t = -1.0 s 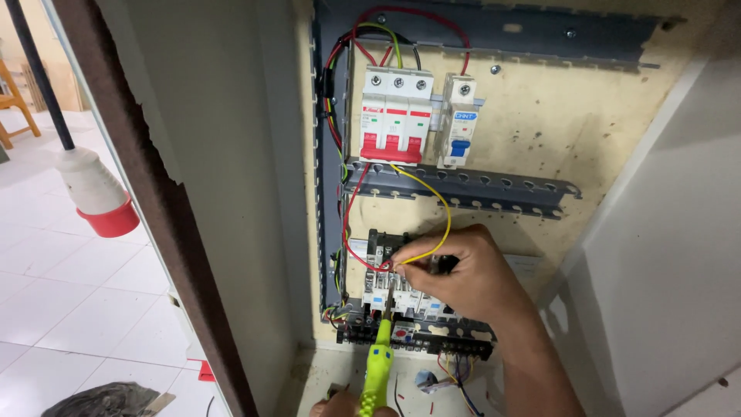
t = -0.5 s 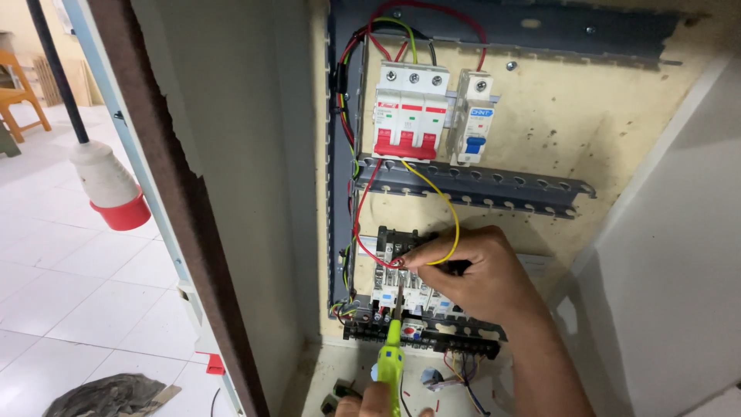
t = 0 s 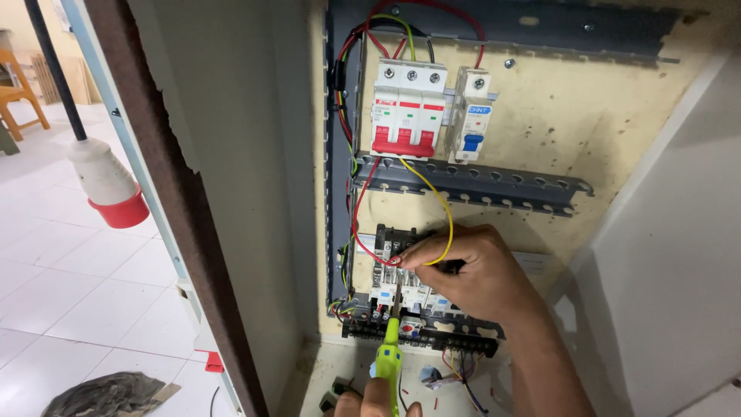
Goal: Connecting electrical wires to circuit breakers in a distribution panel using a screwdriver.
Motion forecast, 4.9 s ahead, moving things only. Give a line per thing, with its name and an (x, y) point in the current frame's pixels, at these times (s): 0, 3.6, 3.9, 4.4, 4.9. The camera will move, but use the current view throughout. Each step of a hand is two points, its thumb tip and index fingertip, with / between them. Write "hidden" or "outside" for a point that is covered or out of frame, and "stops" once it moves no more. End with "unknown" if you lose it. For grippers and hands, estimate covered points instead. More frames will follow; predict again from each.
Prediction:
lime green screwdriver: (389, 356) hidden (389, 358) (397, 339) (382, 319)
yellow wire: (449, 212) (452, 214) (465, 209) (479, 220) (478, 226)
right hand: (408, 263)/(407, 271) (411, 261)/(397, 260) (425, 258)/(409, 248) (437, 265)/(429, 270) (439, 274)/(435, 281)

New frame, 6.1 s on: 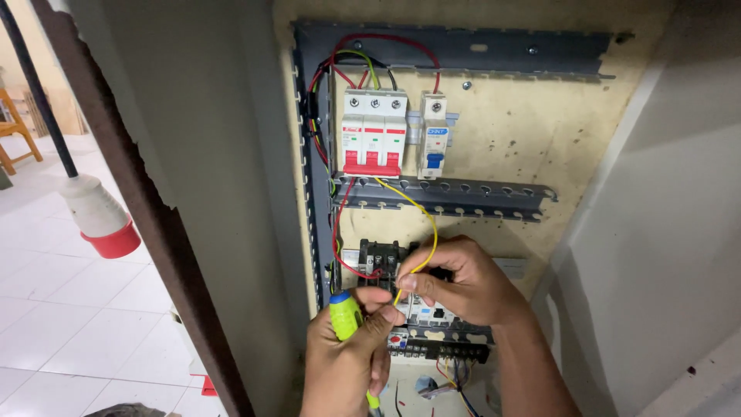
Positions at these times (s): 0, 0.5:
left hand: (391, 309)/(389, 298) (398, 299)/(406, 321)

